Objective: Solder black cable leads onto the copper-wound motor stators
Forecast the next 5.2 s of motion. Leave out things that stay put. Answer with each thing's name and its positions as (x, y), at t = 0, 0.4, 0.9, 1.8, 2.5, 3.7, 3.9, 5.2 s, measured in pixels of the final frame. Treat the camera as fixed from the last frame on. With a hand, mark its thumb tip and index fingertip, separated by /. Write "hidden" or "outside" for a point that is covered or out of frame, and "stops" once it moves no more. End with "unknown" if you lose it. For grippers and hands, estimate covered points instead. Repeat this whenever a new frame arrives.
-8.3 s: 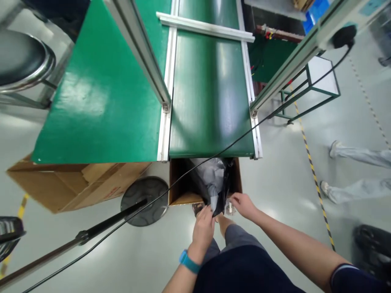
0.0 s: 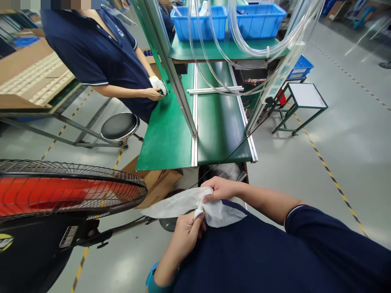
white glue tube: (198, 212) (202, 215) (201, 220) hidden hidden (202, 202) (201, 199) (215, 208)
thin white wiping cloth: (199, 203) (209, 213) (226, 217) (210, 215) (217, 215) (218, 184) (217, 184) (221, 221)
left hand: (204, 212)/(204, 231) (205, 218)/(201, 237) (203, 221)/(201, 239) (206, 217)/(205, 226) (205, 218)/(210, 224) (212, 181)/(213, 197) (212, 179)/(212, 194) (224, 212)/(217, 219)
right hand: (202, 204)/(204, 201) (211, 206)/(215, 208) (211, 207)/(211, 206) (209, 206)/(204, 203) (214, 212)/(207, 206) (218, 177)/(219, 179) (218, 175)/(216, 176) (226, 207)/(222, 202)

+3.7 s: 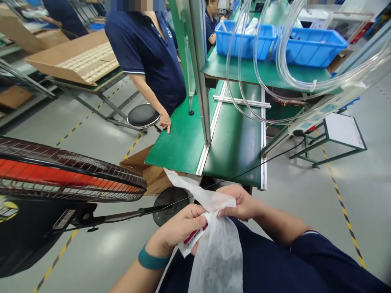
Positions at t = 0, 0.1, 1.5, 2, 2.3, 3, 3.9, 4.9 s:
white glue tube: (192, 238) (191, 234) (204, 246) (212, 230) (216, 222) (220, 192) (227, 196) (191, 146)
thin white wiping cloth: (214, 230) (213, 228) (205, 264) (229, 220) (234, 224) (232, 202) (241, 219) (239, 205)
left hand: (209, 219)/(205, 232) (209, 215)/(206, 228) (212, 257)/(203, 258) (231, 212)/(225, 216) (236, 216)/(225, 220) (218, 195)/(213, 199) (224, 199)/(218, 198) (195, 140)/(193, 142)
right hand: (217, 216)/(218, 215) (217, 213)/(215, 212) (216, 254)/(213, 241) (242, 213)/(236, 204) (243, 216)/(240, 212) (240, 194)/(241, 202) (231, 201)/(232, 199) (248, 202)/(249, 203)

